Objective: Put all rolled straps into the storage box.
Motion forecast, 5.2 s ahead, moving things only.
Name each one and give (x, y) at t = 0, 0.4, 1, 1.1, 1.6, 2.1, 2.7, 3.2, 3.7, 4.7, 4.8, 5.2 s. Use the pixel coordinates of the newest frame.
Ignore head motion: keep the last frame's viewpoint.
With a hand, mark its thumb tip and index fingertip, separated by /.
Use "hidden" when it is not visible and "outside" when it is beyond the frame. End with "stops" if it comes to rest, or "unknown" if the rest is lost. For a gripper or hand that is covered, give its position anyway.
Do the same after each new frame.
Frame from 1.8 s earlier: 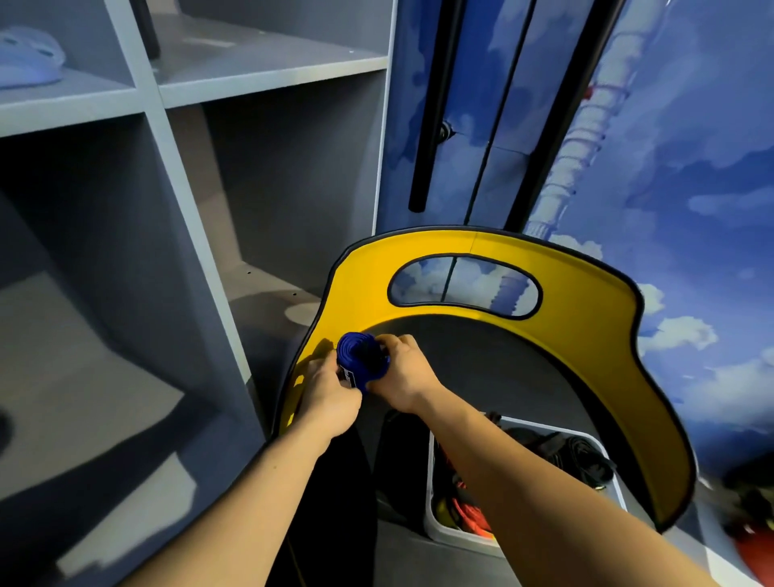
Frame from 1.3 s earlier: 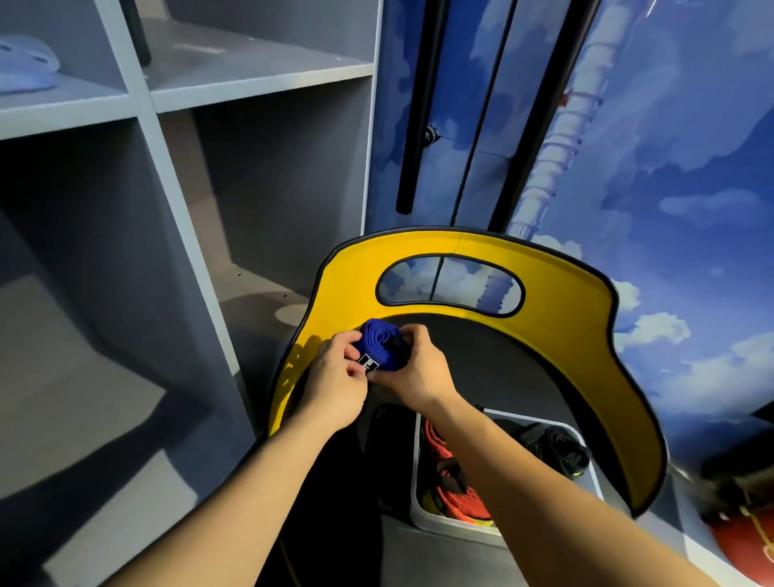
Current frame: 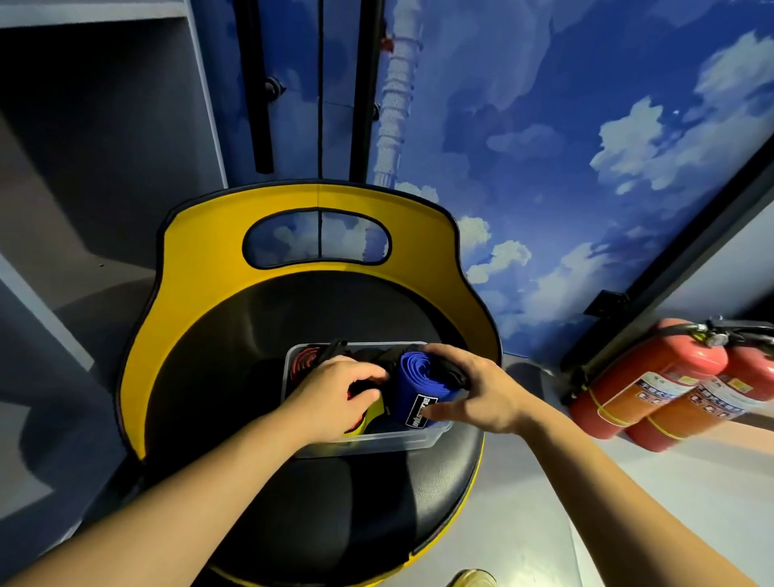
blue rolled strap: (422, 387) (423, 395) (419, 401) (418, 401) (421, 401) (419, 401) (417, 402) stops
left hand: (375, 389)/(387, 367) (384, 416)/(386, 380) (379, 408)/(387, 385) (377, 408)/(387, 380) (385, 402)/(386, 373) (404, 390)/(403, 377) (379, 395)/(389, 375) (378, 391)/(379, 381) (377, 389)/(379, 380) (379, 400)/(388, 361) (380, 405)/(388, 360) (382, 409)/(390, 361)
right hand: (424, 412)/(422, 350) (426, 423)/(414, 356) (431, 433)/(408, 368) (431, 432)/(407, 370) (420, 427)/(415, 363) (434, 419)/(432, 376) (406, 427)/(406, 367) (410, 423)/(401, 377) (411, 432)/(398, 387) (414, 419)/(418, 397) (408, 435)/(420, 396) (399, 445)/(412, 398)

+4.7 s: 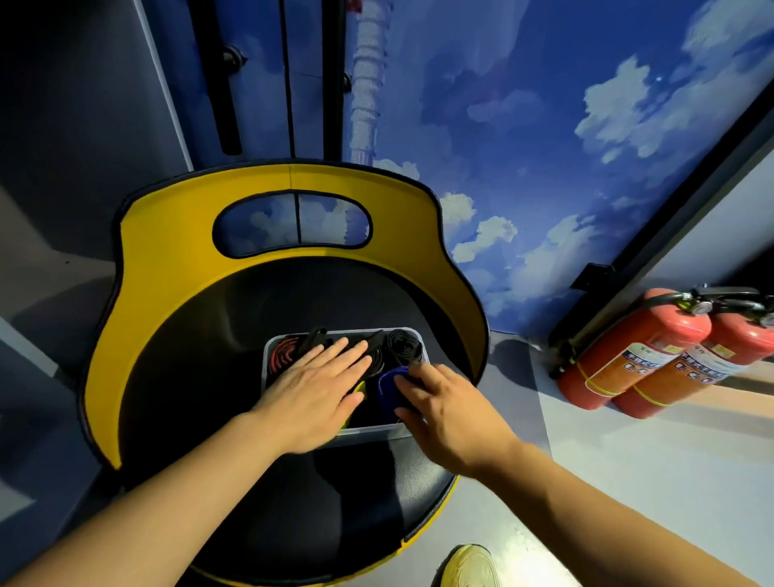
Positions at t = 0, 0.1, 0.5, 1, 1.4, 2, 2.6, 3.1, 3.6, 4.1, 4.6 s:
blue rolled strap: (394, 390) (395, 390) (399, 392) (402, 391) (396, 395) (402, 405) stops
left hand: (363, 390)/(372, 349) (365, 395)/(372, 347) (368, 399)/(373, 348) (364, 398)/(380, 355) (364, 400)/(380, 355) (357, 381)/(365, 338) (323, 381)/(312, 330) (327, 378)/(315, 329) (320, 372)/(312, 330) (245, 382)/(248, 333) unknown
right hand: (401, 408)/(404, 384) (395, 424)/(407, 383) (386, 435)/(398, 385) (393, 426)/(401, 383) (383, 444)/(389, 387) (399, 386)/(391, 357) (357, 380)/(366, 336) (357, 378)/(364, 334) (361, 365)/(364, 345) (383, 349)/(378, 316) outside

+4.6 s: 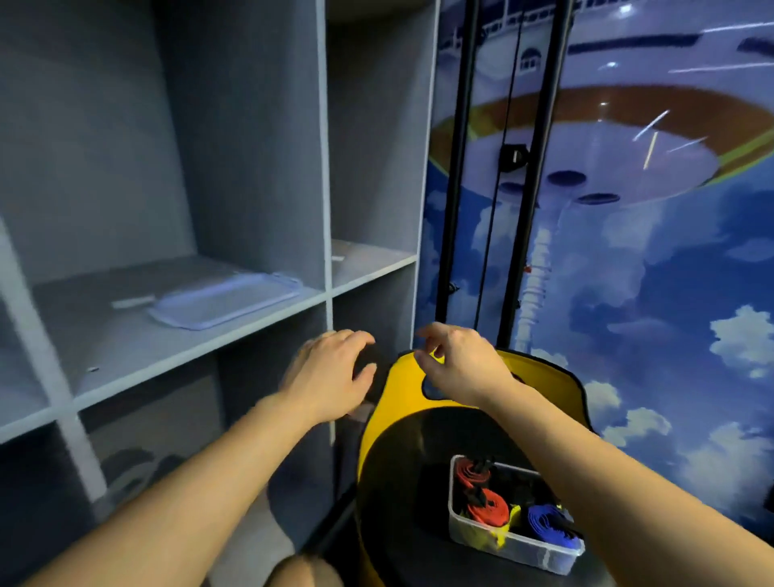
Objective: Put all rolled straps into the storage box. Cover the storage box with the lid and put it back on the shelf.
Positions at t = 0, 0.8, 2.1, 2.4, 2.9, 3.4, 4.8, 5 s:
clear lid with blue rim: (227, 300) (228, 300) (356, 282) (458, 342) (526, 440) (511, 478) (500, 505) (501, 505)
left hand: (376, 363)/(375, 335) (224, 310)/(203, 301) (316, 251)/(314, 255) (419, 293)/(423, 301) (478, 386)/(476, 398) (462, 438)/(456, 436) (448, 466)/(442, 450) (447, 467)/(446, 452)
right hand: (416, 349)/(416, 331) (271, 302)/(258, 284) (383, 258)/(393, 245) (499, 302)/(518, 276) (586, 401)/(589, 406) (574, 473)/(582, 468) (553, 486)/(564, 479) (559, 490)/(562, 480)

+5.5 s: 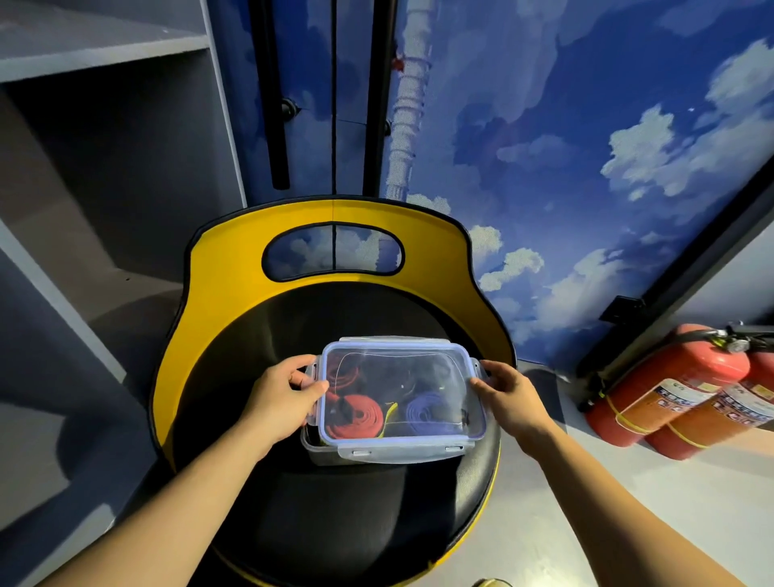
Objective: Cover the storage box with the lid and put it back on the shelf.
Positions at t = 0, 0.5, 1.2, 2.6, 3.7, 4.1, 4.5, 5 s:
clear lid with blue rim: (399, 396) (383, 396) (387, 399) (385, 403) stops
left hand: (323, 380)/(312, 352) (306, 378)/(297, 353) (310, 380)/(303, 354) (368, 389)/(353, 350) (394, 395)/(368, 347) (369, 381)/(354, 344) (320, 374)/(297, 355) (316, 374)/(314, 361)
right hand: (470, 380)/(478, 367) (453, 377)/(460, 362) (456, 376)/(463, 364) (412, 385)/(422, 363) (401, 388)/(415, 350) (418, 382)/(416, 351) (438, 378)/(455, 356) (442, 379)/(452, 363)

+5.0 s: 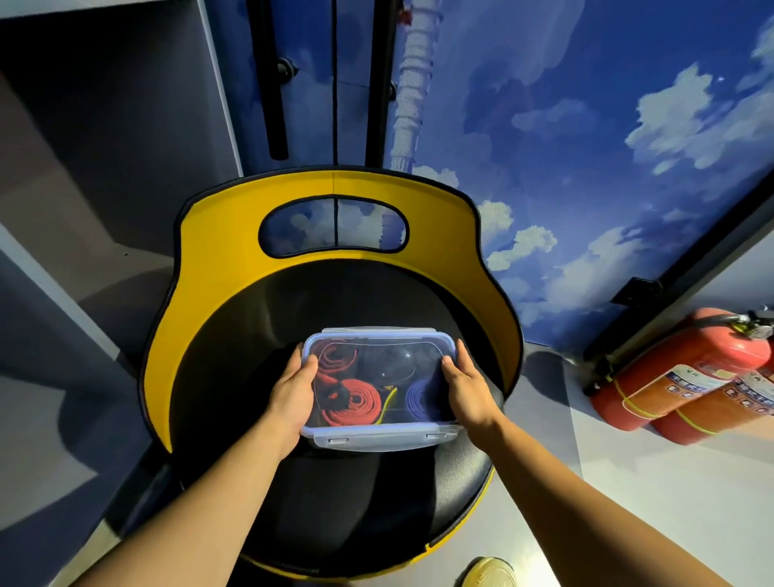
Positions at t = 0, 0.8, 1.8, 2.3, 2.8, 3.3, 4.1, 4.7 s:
left hand: (313, 355)/(312, 342) (361, 431)/(371, 379) (353, 437)/(364, 389) (346, 378)/(349, 351) (345, 332)/(349, 326) (335, 325)/(345, 335) (327, 330)/(332, 334) (317, 329)/(331, 333)
right hand: (445, 362)/(456, 345) (409, 415)/(418, 373) (411, 432)/(407, 381) (421, 383)/(418, 368) (411, 338)/(408, 330) (412, 335)/(409, 335) (414, 337)/(411, 330) (418, 358)/(426, 356)

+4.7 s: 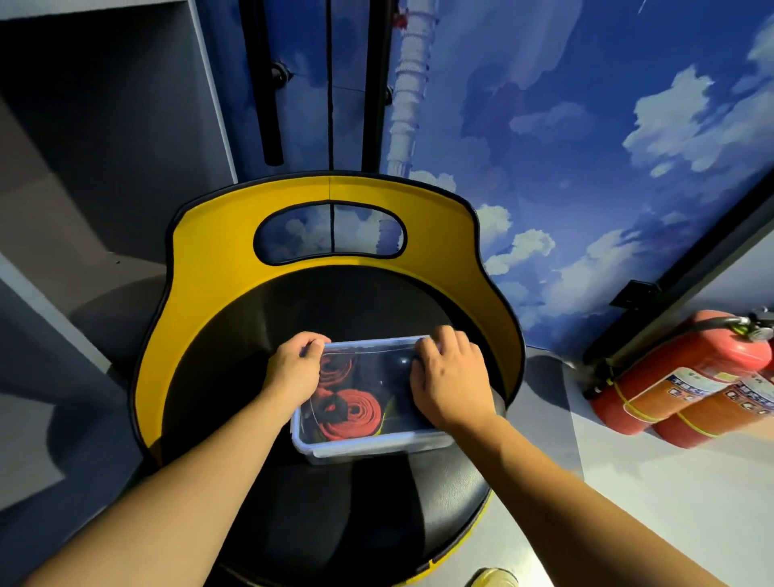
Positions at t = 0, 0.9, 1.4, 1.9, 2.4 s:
clear plastic storage box: (375, 401) (353, 398) (356, 391) (355, 377) (353, 366)
clear lid with blue rim: (375, 392) (354, 390) (355, 385) (354, 372) (353, 360)
left hand: (315, 338)/(329, 342) (318, 435)/(317, 381) (338, 472)/(323, 384) (344, 451)/(320, 377) (340, 434)/(321, 365)
right hand: (418, 366)/(427, 364) (373, 434)/(388, 384) (356, 478)/(386, 379) (362, 453)/(388, 364) (364, 436)/(385, 362)

